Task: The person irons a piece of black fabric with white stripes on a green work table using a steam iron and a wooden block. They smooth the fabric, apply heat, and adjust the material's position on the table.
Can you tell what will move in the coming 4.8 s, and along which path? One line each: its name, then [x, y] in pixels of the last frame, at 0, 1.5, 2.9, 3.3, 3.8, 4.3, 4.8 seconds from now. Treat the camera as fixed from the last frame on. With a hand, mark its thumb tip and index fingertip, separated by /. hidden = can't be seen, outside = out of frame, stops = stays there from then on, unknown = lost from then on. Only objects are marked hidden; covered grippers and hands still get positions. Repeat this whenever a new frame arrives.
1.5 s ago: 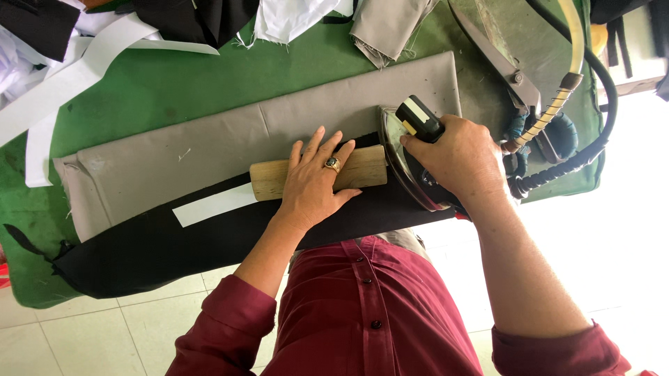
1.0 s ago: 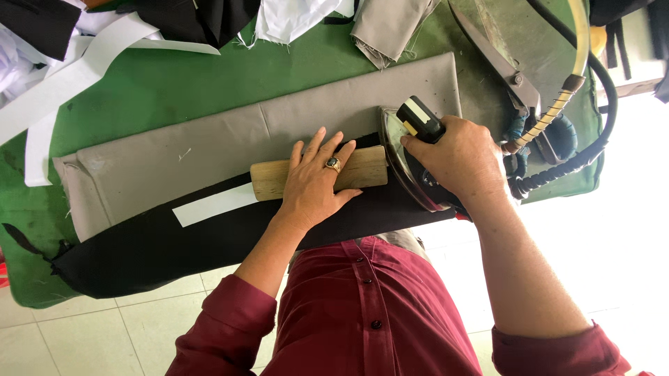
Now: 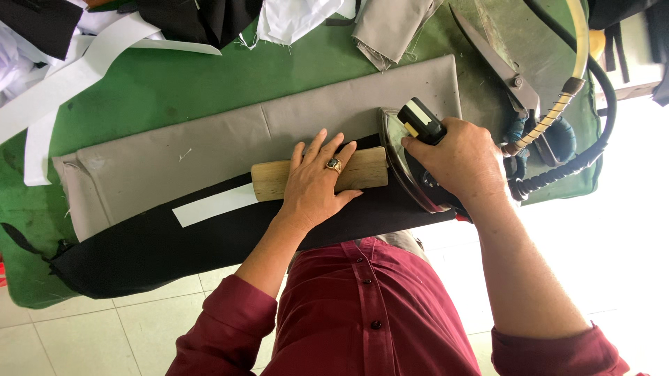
steam iron: [432, 160] [431, 162] [182, 219] [153, 225] [156, 224] [159, 223] [265, 195]
wooden block: [320, 174] [283, 185] [80, 245] [76, 245] [70, 244] [88, 234] [110, 231]
left hand: [358, 195]/[354, 144] [327, 197]/[311, 146] [113, 222]/[56, 211] [84, 222]/[55, 211] [104, 226]/[59, 214] [120, 214]/[68, 203] [146, 241]/[129, 201]
right hand: [404, 142]/[435, 144] [404, 147]/[433, 147] [155, 245]/[166, 226] [128, 245]/[146, 231] [133, 246]/[149, 232] [136, 231]/[153, 236] [233, 219]/[250, 205]

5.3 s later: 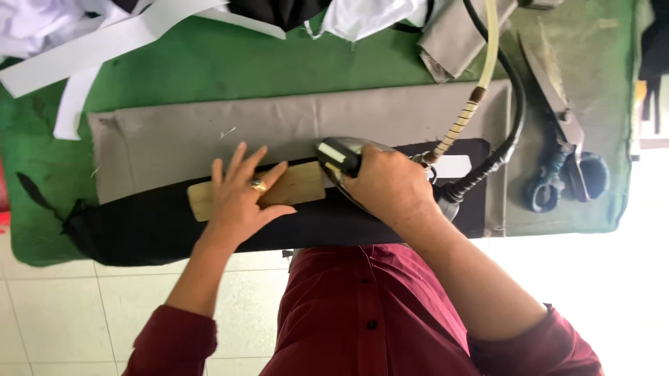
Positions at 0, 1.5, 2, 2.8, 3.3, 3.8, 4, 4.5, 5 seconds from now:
steam iron: [385, 180] [477, 175] [484, 170] outside outside outside stops
wooden block: [257, 191] [356, 168] [363, 178] [433, 158] [483, 147] [319, 175] [344, 170] [248, 189] [221, 194]
left hand: [297, 211]/[288, 163] [385, 200]/[388, 151] [391, 200]/[387, 154] [461, 184]/[461, 138] [506, 179]/[515, 130] [360, 194]/[341, 148] [387, 187]/[366, 139] [157, 254]/[140, 244] [173, 225]/[162, 211]
right hand: [340, 177]/[368, 169] [452, 171]/[478, 166] [453, 172]/[477, 164] outside outside unknown

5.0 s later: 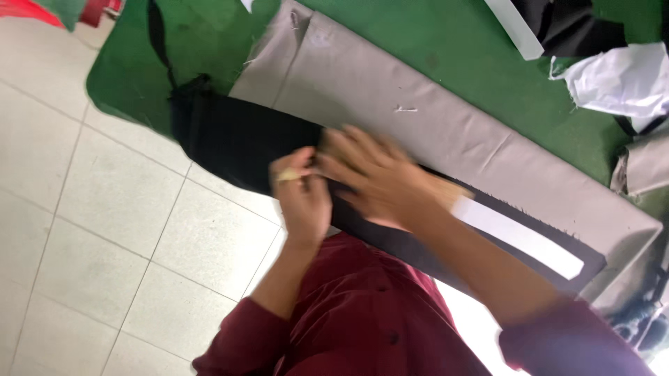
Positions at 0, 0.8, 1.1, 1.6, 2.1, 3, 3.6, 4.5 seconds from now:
wooden block: [395, 180] [356, 158] [454, 214] [581, 275] [637, 189] [645, 187] stops
black fabric with white stripes: [376, 198] [376, 198] [376, 198] [376, 198] [386, 200] [422, 179] [413, 165] [429, 167]
left hand: [310, 171]/[309, 151] [297, 178]/[289, 159] [402, 189]/[386, 149] [430, 203]/[426, 157] [313, 142]/[320, 115] [240, 25]/[230, 13] [238, 110]/[223, 117] unknown
right hand: [341, 199]/[321, 161] [310, 185]/[288, 139] [412, 228]/[407, 186] [530, 285]/[560, 239] [620, 203]/[626, 185] [641, 214]/[659, 208] [523, 277]/[529, 292] [552, 299]/[546, 303]

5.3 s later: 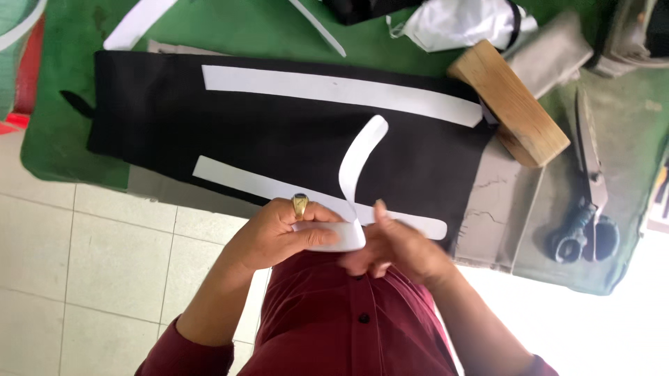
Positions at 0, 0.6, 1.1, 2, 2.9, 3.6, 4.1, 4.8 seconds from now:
long white fabric strip: [353, 198] [349, 202] [354, 217] [302, 172] [318, 172] [319, 173] [317, 171] [324, 172]
left hand: [336, 241]/[343, 231] [278, 230]/[283, 219] [191, 272]/[213, 257] [217, 146]/[208, 157] [290, 181]/[262, 149] [286, 173]/[266, 147] [327, 205]/[317, 166] [312, 197]/[294, 161]
right hand: [383, 201]/[346, 243] [470, 179]/[464, 184] [483, 178]/[483, 182] [434, 194]/[442, 193] [369, 229]/[383, 192] [365, 230]/[381, 192] [370, 226]/[387, 188] [374, 227]/[390, 189]

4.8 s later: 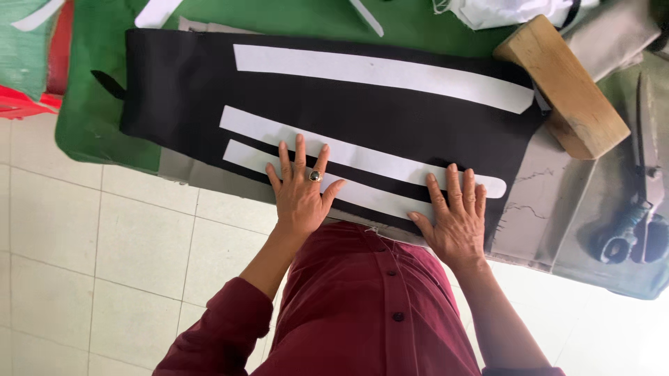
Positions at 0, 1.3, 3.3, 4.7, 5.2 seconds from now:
steam iron: outside outside hidden [462, 187] [494, 200]
long white fabric strip: [359, 159] [356, 156] [337, 154] stops
left hand: [346, 184]/[328, 146] [372, 187]/[359, 155] [411, 203]/[411, 173] [353, 164]/[301, 132] [351, 162]/[301, 131]

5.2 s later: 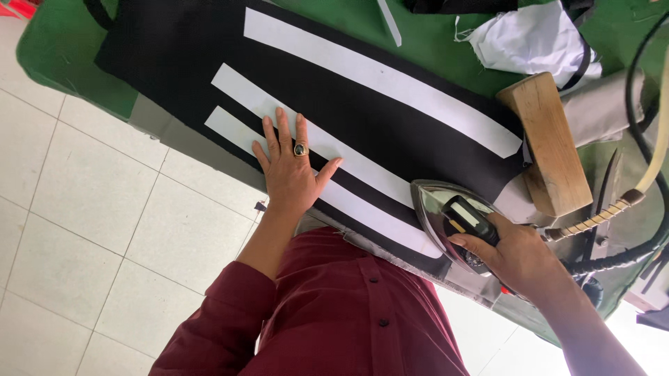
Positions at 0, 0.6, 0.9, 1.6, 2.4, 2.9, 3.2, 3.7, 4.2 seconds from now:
steam iron: [465, 230] [470, 226] [465, 221] [474, 237] [384, 192] [397, 192] [410, 193] stops
left hand: [340, 159]/[299, 115] [341, 159]/[299, 115] [341, 160]/[298, 116] [340, 160]/[297, 115] [305, 139]/[296, 115] [321, 146]/[299, 109] stops
right hand: [456, 239]/[484, 225] [456, 225]/[480, 227] [454, 230]/[483, 219] [502, 244]/[471, 225] [363, 194]/[401, 188] [361, 196]/[400, 192] [370, 199]/[398, 192] [371, 200]/[392, 184] [373, 198]/[391, 188]

